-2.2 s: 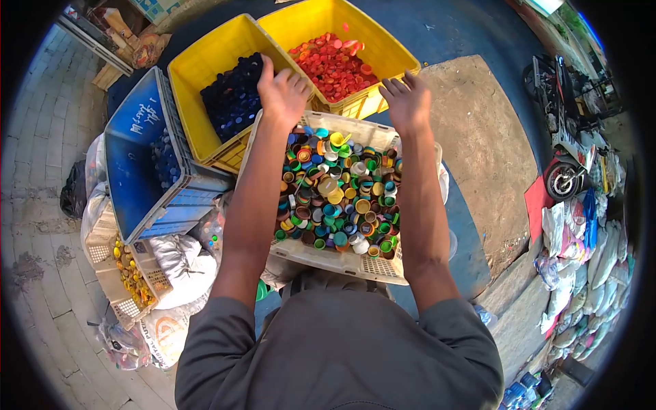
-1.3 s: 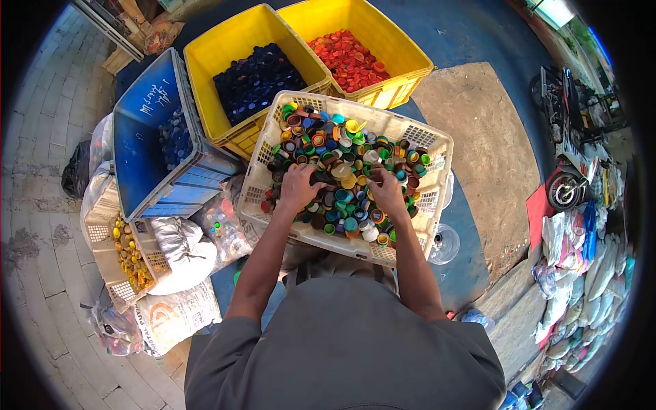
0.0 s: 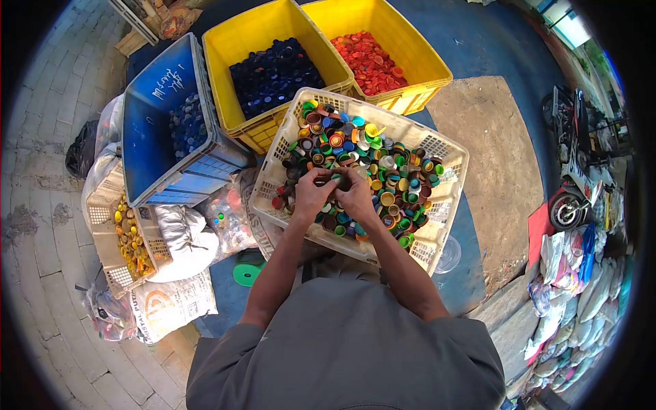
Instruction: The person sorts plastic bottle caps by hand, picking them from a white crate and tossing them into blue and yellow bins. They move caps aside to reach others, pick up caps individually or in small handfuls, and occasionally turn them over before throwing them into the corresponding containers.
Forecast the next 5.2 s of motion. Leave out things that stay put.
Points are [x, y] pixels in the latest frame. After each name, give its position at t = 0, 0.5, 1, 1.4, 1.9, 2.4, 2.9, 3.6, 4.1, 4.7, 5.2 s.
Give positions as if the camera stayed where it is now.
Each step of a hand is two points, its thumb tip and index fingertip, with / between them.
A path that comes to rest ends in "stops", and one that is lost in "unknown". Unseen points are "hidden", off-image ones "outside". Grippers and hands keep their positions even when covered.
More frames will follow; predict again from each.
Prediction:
dark red bottle cap: hidden hidden hidden [336, 146] [340, 141] [390, 173] [413, 185] hidden hidden hidden hidden
left hand: [337, 179]/[333, 173] [337, 193]/[333, 175] [331, 194]/[320, 176] [311, 185]/[306, 180] [319, 166]/[312, 161] [326, 148]/[319, 141] [319, 154]/[318, 152] [325, 170]/[324, 171] [325, 173]/[325, 176] [349, 185]/[346, 190] [346, 185]/[344, 187]
right hand: [334, 187]/[335, 173] [347, 188]/[337, 176] [339, 145]/[342, 140] [346, 156]/[345, 146] [340, 146]/[346, 135] [399, 175]/[388, 159] [421, 163]/[416, 169] [391, 177]/[394, 173] [402, 205]/[403, 199] [402, 245]/[402, 243] [395, 227]/[397, 227]

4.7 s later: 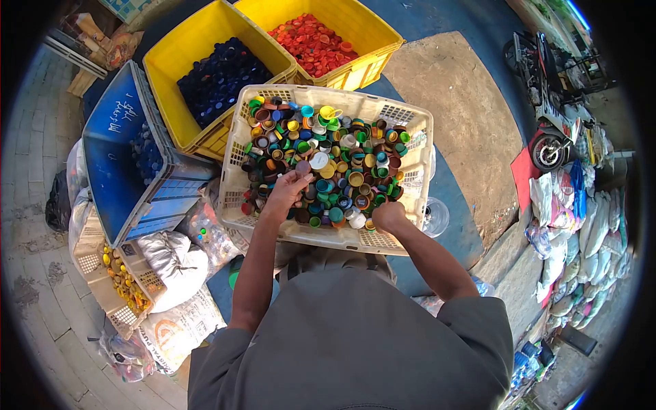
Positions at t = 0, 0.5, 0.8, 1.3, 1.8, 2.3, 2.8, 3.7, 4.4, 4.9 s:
handful of red bottle caps: hidden hidden hidden hidden hidden hidden [327, 182] hidden [321, 177] [354, 187]
left hand: [310, 176]/[308, 181] [307, 176]/[306, 178] [322, 175]/[318, 173] [345, 181]/[340, 180] [339, 175]/[337, 176] [341, 177]/[340, 179] [327, 161]/[335, 168] [301, 163]/[306, 163] [321, 157]/[330, 161] [364, 191]/[364, 185]
right hand: [382, 223]/[381, 220] [370, 207]/[371, 206] [383, 178]/[384, 177] [369, 175]/[376, 171] [378, 179]/[374, 173] [375, 171]/[374, 166] [373, 165]/[377, 160] [369, 159]/[364, 150] [384, 150]/[380, 152] [376, 174]/[377, 171]

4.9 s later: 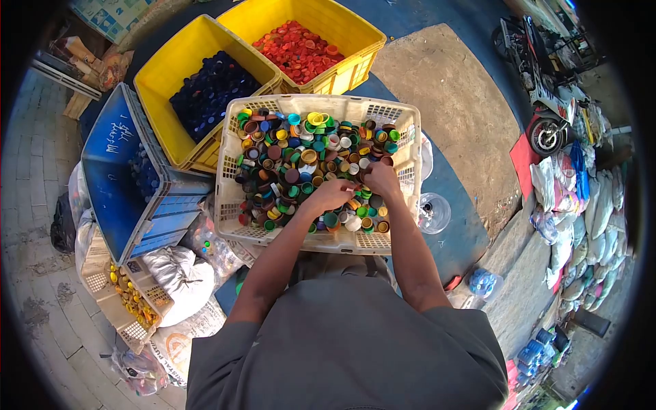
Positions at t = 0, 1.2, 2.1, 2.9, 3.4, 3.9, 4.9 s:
pile of mixed-color bottle caps: [318, 169] [318, 169] [318, 169] [318, 171] [315, 169] [310, 167] [301, 169]
handful of red bottle caps: [346, 190] [315, 182] [301, 19] hidden hidden hidden hidden
left hand: [356, 193]/[356, 187] [307, 160]/[323, 161] [241, 21]/[280, 12] [330, 180]/[329, 172] [266, 153]/[258, 147] [361, 219]/[367, 200] [376, 233]/[388, 230]
right hand: [368, 175]/[369, 172] [344, 172]/[345, 169] [399, 23]/[379, 26] [370, 154]/[390, 135] [313, 168]/[315, 151] [356, 132]/[382, 134] [358, 163]/[375, 153]

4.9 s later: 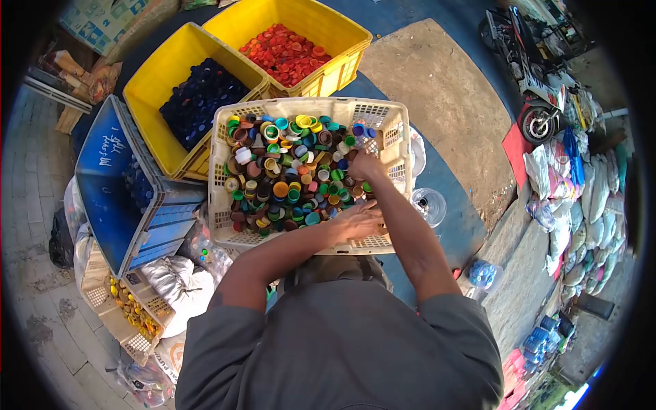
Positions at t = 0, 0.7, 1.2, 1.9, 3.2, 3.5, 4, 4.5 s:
left hand: [372, 231]/[384, 227] [294, 192]/[293, 182] [342, 227]/[351, 216] [356, 223]/[359, 220] [322, 193]/[328, 184] [330, 201]/[336, 196] [333, 194]/[338, 192] [337, 194]/[344, 190]
right hand: [349, 162]/[366, 152] [305, 154]/[313, 151] [332, 138]/[357, 134] [352, 152]/[354, 140] [366, 199]/[364, 196] [361, 203]/[359, 205] stops

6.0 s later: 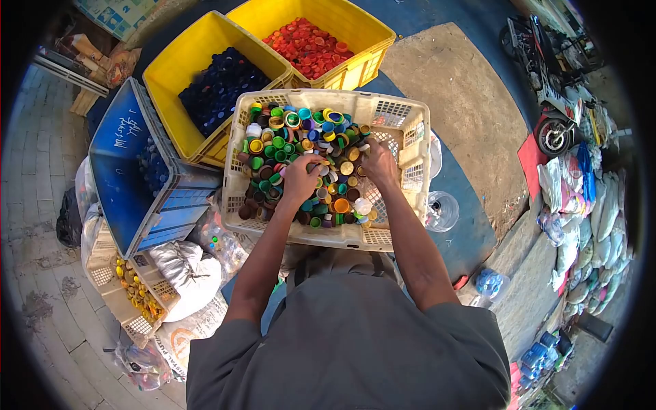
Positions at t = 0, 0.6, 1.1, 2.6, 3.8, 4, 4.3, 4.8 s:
handful of red bottle caps: hidden hidden hidden [347, 160] [331, 175] [311, 175] [290, 179] [292, 188]
left hand: [321, 167]/[320, 160] [327, 165]/[327, 157] [311, 154]/[304, 149] [348, 159]/[345, 160] [332, 153]/[341, 160] [306, 157]/[318, 157] [282, 165]/[290, 161] [285, 170]/[293, 172]
right hand: [367, 155]/[366, 139] [379, 151]/[378, 143] [359, 144]/[373, 135] [368, 155]/[366, 146] [347, 166]/[349, 156] [368, 152]/[370, 147] [351, 168]/[352, 165] [320, 170]/[324, 159]

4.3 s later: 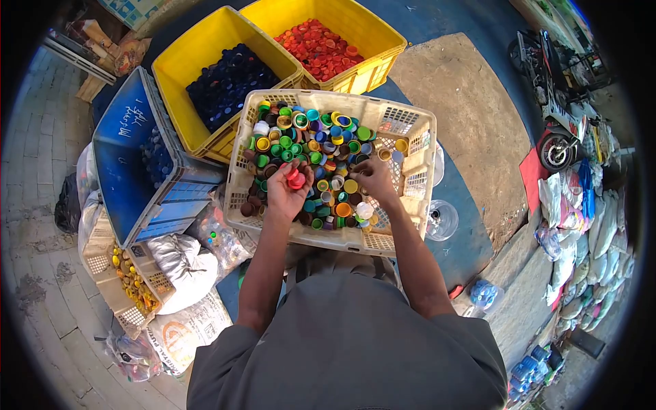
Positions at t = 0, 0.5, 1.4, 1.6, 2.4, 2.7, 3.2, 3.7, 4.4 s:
handful of red bottle caps: [295, 179] [297, 189] [315, 181] [316, 182] [308, 174] [312, 177] [313, 178] [314, 177] [321, 179]
left hand: [288, 165]/[296, 161] [291, 169]/[298, 172] [314, 161]/[321, 161] [317, 163]/[323, 160] [313, 160]/[315, 157] [307, 154]/[314, 158] [311, 160]/[315, 162] [310, 156]/[320, 158] [324, 154]/[330, 161]
right hand: [356, 172]/[357, 169] [324, 172]/[329, 161] [337, 154]/[329, 158] [338, 153]/[330, 157] [338, 156]/[330, 159] [350, 147]/[359, 139] [320, 168]/[323, 158] [329, 159]/[334, 137] [349, 150]/[345, 141]

